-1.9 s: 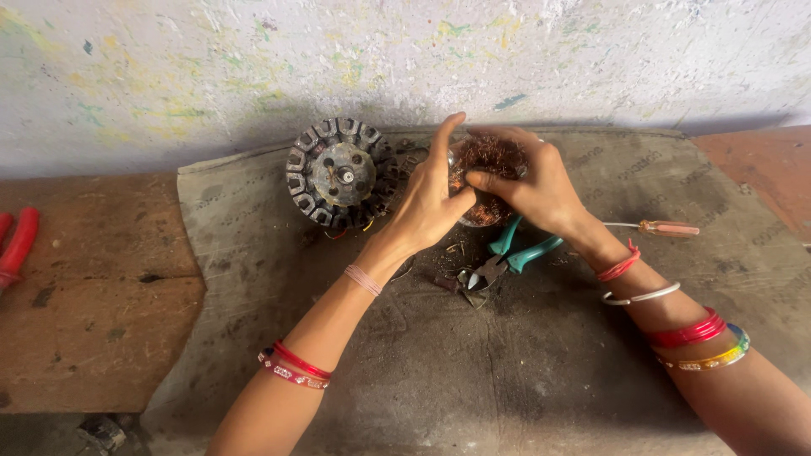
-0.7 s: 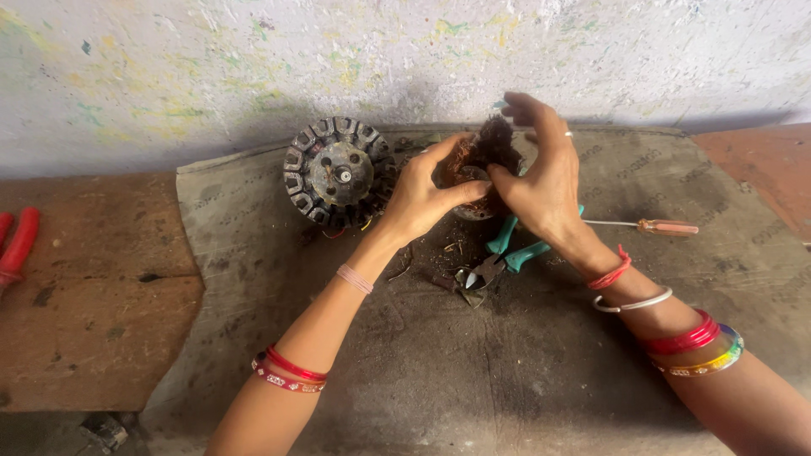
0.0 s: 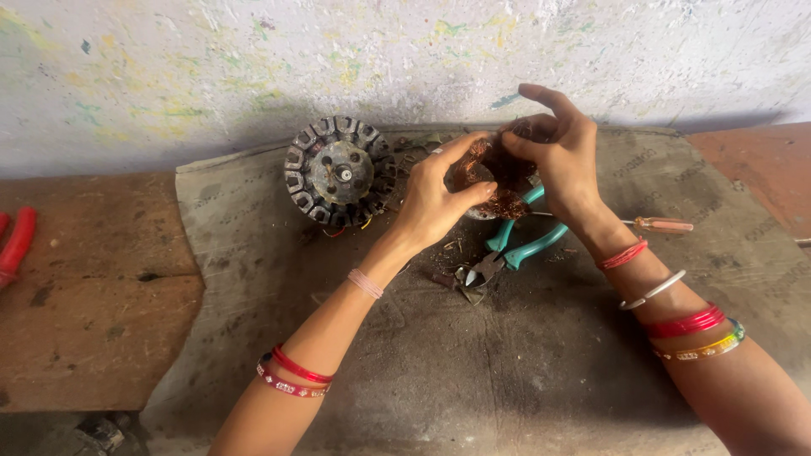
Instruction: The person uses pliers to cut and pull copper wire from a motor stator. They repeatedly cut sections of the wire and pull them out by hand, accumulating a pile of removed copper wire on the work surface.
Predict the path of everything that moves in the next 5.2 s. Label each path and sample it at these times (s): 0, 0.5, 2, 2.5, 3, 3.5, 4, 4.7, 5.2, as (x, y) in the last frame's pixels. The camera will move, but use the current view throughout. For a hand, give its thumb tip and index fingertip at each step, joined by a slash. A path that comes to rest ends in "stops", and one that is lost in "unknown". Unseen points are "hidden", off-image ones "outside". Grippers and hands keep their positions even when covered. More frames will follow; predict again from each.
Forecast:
small stator with copper windings: (492, 171) (505, 174) (497, 171) (492, 174) (475, 177) (468, 177) (469, 181) (473, 190) (476, 188)
left hand: (495, 190)/(489, 132) (504, 191)/(493, 134) (474, 187)/(469, 117) (477, 186)/(461, 123) (467, 186)/(455, 106) (465, 184)/(463, 123) (464, 187)/(467, 138) (469, 213)/(478, 146) (445, 162)/(454, 138)
right hand: (508, 141)/(521, 88) (539, 125)/(538, 101) (531, 130)/(526, 95) (513, 158)/(495, 140) (494, 171)/(486, 148) (495, 164)/(484, 153) (497, 170)/(479, 148) (495, 187)/(473, 146) (501, 182)/(483, 141)

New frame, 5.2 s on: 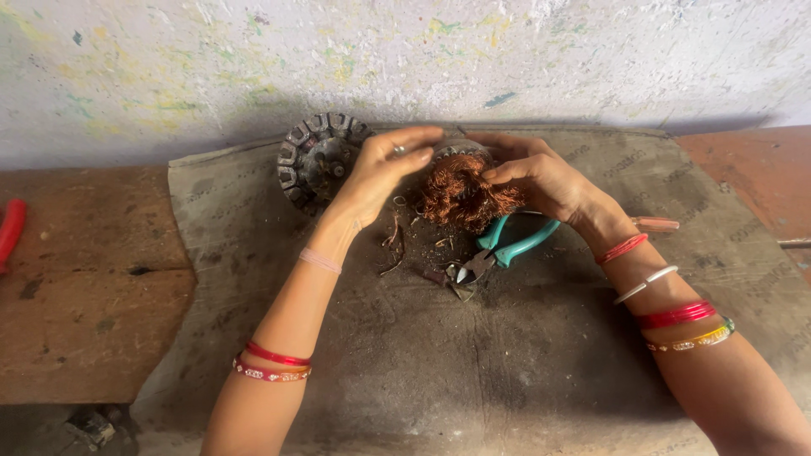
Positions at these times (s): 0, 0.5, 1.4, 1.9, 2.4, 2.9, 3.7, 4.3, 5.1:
small stator with copper windings: (464, 184) (465, 182) (476, 172) (474, 174) (475, 173) (475, 176) (470, 178) (471, 180) (474, 173)
left hand: (434, 157)/(443, 134) (471, 196)/(467, 151) (462, 177)/(455, 164) (455, 179)/(456, 161) (449, 181)/(461, 156) (453, 181)/(453, 192) (463, 172)/(456, 136) (467, 195)/(455, 142) (453, 173)/(450, 133)
right hand: (488, 178)/(472, 137) (471, 171)/(472, 126) (488, 139)/(493, 113) (489, 139)/(493, 113) (482, 144)/(488, 117) (483, 144)/(498, 112) (485, 151)/(493, 115) (488, 151)/(492, 119) (487, 166)/(484, 117)

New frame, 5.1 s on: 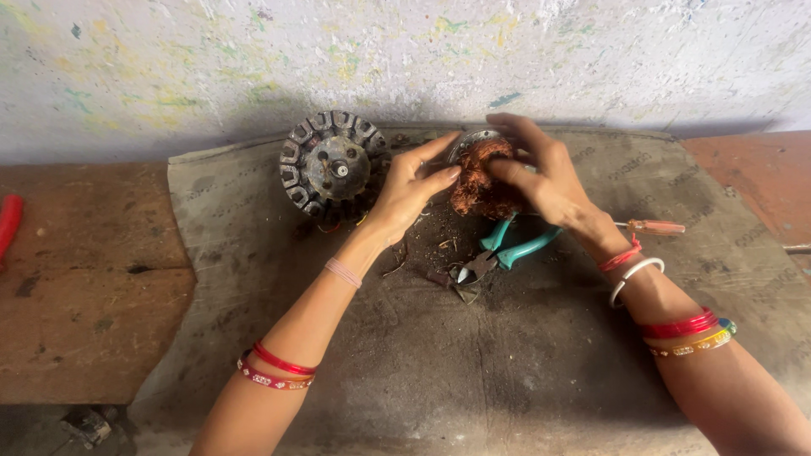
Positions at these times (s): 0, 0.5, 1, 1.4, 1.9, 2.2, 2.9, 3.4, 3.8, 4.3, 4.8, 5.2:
small stator with copper windings: (482, 175) (480, 174) (472, 171) (467, 168) (464, 169) (467, 174) (462, 164) (461, 155) (460, 165) (459, 166) (460, 162) (457, 160)
left hand: (460, 174)/(458, 133) (453, 165)/(448, 137) (442, 154)/(438, 139) (445, 159)/(434, 134) (447, 160)/(435, 142) (450, 159)/(435, 142) (446, 153)/(429, 140) (447, 152)/(429, 138) (435, 147)/(433, 133) (447, 186)/(443, 133) (452, 195)/(449, 127) (453, 195)/(449, 133)
right hand: (496, 168)/(494, 118) (518, 150)/(517, 131) (481, 181)/(486, 148) (486, 179)/(486, 167) (457, 198)/(474, 167) (449, 211)/(474, 171) (444, 205)/(471, 161) (448, 204)/(468, 179) (487, 176)/(500, 113) (476, 177)/(478, 126) (448, 178)/(484, 115) (471, 169)/(486, 109)

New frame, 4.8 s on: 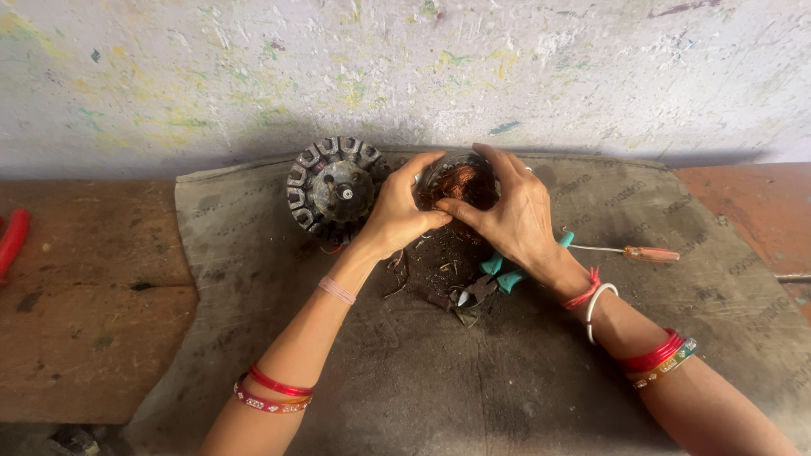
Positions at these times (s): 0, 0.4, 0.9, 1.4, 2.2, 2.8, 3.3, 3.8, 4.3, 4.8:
left hand: (450, 220)/(448, 155) (451, 220)/(448, 160) (452, 206)/(448, 151) (447, 212)/(445, 149) (451, 213)/(444, 149) (458, 199)/(445, 151) (446, 211)/(446, 149) (453, 219)/(439, 147) stops
right hand: (447, 204)/(481, 145) (468, 195)/(483, 138) (455, 219)/(480, 138) (474, 197)/(473, 142) (465, 192)/(473, 142) (478, 178)/(471, 142) (464, 218)/(473, 144) (467, 212)/(460, 152) (497, 194)/(490, 172) (459, 202)/(477, 156)

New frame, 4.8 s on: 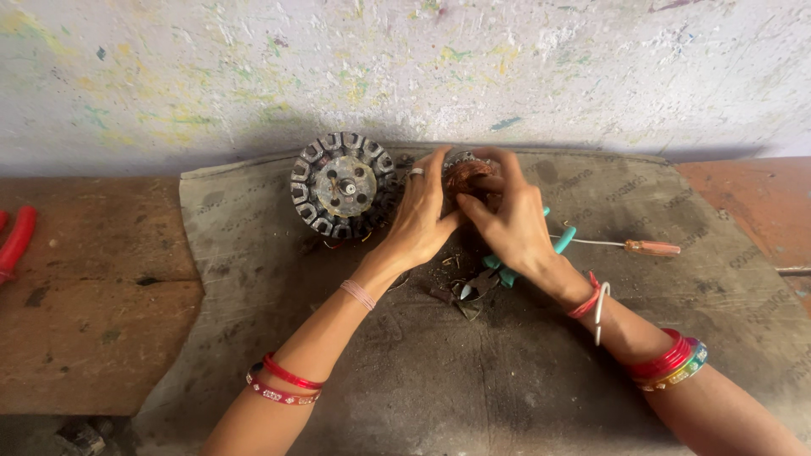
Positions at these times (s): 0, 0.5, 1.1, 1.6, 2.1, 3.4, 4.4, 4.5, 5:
small stator with copper windings: (470, 181) (469, 187) (462, 189) (461, 192) (462, 196) (464, 193) (458, 192) (461, 188) (469, 192)
teal-handled cutting pliers: (497, 272) (497, 272) (497, 272) (497, 272) (497, 272) (501, 275) (530, 202) (559, 168) (560, 120)
left hand: (461, 216)/(447, 146) (463, 214)/(451, 148) (452, 172)/(439, 158) (467, 192)/(457, 160) (462, 218)/(446, 162) (480, 210)/(457, 159) (467, 221)/(450, 162) (469, 215)/(442, 159) (475, 221)/(459, 161)
right hand: (465, 197)/(482, 150) (483, 180)/(501, 162) (499, 155)/(488, 146) (484, 183)/(486, 143) (471, 201)/(472, 163) (517, 303)/(481, 253) (525, 221)/(512, 207) (533, 182)/(530, 177) (534, 102)/(528, 113)

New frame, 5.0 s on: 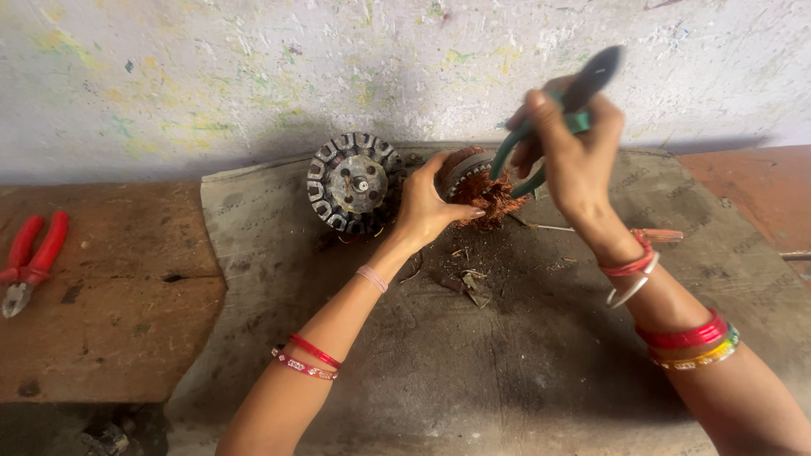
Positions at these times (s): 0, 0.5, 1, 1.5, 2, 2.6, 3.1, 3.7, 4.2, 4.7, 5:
teal-handled cutting pliers: (561, 111) (582, 104) (525, 98) (539, 105) (551, 115) (596, 63) (527, 79) (578, 63) (612, 60) (556, 186) (561, 175)
left hand: (482, 213)/(466, 156) (482, 213)/(462, 153) (478, 218)/(467, 158) (479, 213)/(476, 154) (478, 216)/(473, 154) (476, 217)/(463, 154) (479, 223)/(470, 161) (478, 217)/(465, 148) (479, 217)/(465, 151) (481, 200)/(453, 151) (478, 197)/(456, 136)
right hand: (535, 95)/(530, 106) (549, 78)/(533, 108) (494, 93)/(488, 108) (500, 104)/(500, 122) (514, 108)/(513, 126) (544, 58)/(534, 85) (486, 84)/(480, 105) (523, 67)/(512, 90) (561, 47)/(548, 71) (540, 215)/(530, 222) (559, 199)/(545, 209)

